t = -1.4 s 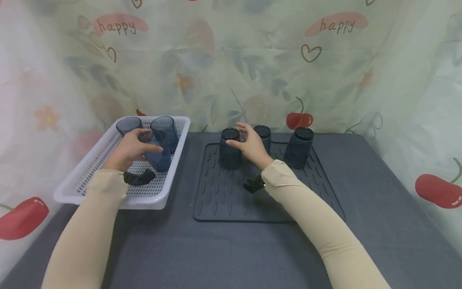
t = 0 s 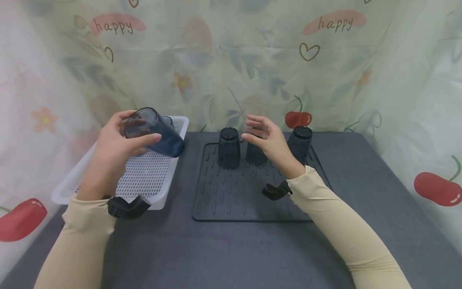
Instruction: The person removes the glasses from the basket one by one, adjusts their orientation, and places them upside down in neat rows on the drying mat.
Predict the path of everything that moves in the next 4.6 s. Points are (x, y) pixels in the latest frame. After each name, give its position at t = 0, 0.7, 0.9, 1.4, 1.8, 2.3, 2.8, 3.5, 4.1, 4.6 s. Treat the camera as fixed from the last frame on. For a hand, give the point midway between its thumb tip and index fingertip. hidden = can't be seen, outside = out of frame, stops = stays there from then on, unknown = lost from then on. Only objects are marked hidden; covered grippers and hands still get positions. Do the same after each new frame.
dark blue translucent glass: (155, 133) (191, 146) (201, 149) (215, 153) (219, 153) (223, 154) (225, 155) (227, 156) (231, 161) (232, 163)
left hand: (152, 124) (183, 136) (190, 140) (201, 147) (203, 148) (207, 149) (209, 149) (212, 150) (215, 162) (221, 170)
right hand: (245, 126) (247, 133) (246, 137) (241, 145) (241, 149) (237, 153) (236, 155) (240, 158) (245, 155) (250, 150)

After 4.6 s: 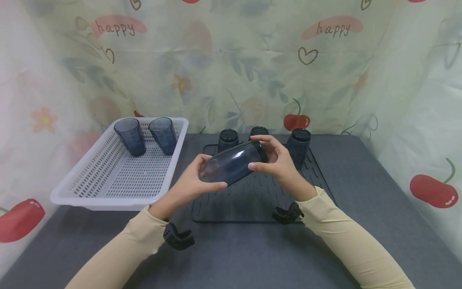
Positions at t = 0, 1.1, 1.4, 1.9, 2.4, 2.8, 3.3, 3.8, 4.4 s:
dark blue translucent glass: (232, 164) (237, 170) (241, 170) (248, 169) (259, 173) (272, 180) (287, 177) (297, 173) (305, 173)
left hand: (221, 171) (238, 183) (233, 181) (225, 189) (222, 194) stops
right hand: (250, 151) (239, 152) (242, 152) (249, 152) (260, 156) (272, 161) (287, 158) (298, 152) (305, 154)

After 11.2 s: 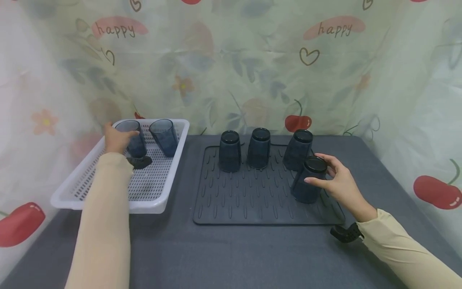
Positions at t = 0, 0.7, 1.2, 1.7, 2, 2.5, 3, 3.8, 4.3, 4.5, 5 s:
dark blue translucent glass: (132, 139) (132, 138) (133, 138) (133, 139) (132, 139) (133, 142) (133, 147) (134, 156) (137, 157) (137, 157) (140, 153)

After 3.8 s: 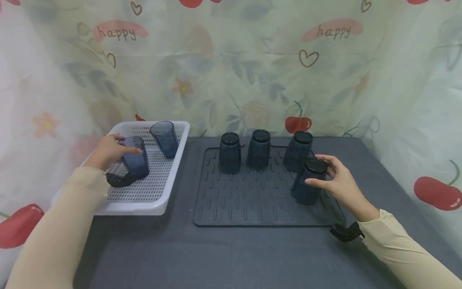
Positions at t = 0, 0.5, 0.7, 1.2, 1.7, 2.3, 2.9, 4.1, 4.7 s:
dark blue translucent glass: (134, 157) (137, 159) (138, 158) (140, 154) (144, 146) (161, 140) (188, 148) (239, 174) (243, 176)
left hand: (137, 144) (139, 145) (139, 144) (141, 140) (141, 131) (152, 129) (177, 138) (221, 164) (226, 167)
right hand: (308, 166) (308, 166) (308, 166) (308, 166) (312, 156) (314, 146) (299, 149) (257, 177) (257, 179)

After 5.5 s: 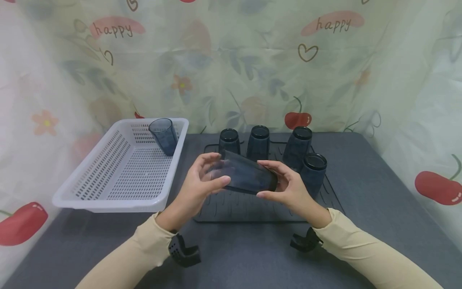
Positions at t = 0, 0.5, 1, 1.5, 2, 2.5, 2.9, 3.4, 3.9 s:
dark blue translucent glass: (244, 173) (245, 177) (246, 181) (251, 185) (252, 188) (254, 187) (259, 184) (263, 178) (264, 177)
left hand: (225, 165) (226, 172) (231, 183) (241, 193) (247, 198) (241, 192) (231, 187) (224, 188) (223, 190)
right hand: (257, 177) (262, 176) (265, 171) (259, 169) (252, 173) (255, 172) (259, 167) (262, 162) (262, 161)

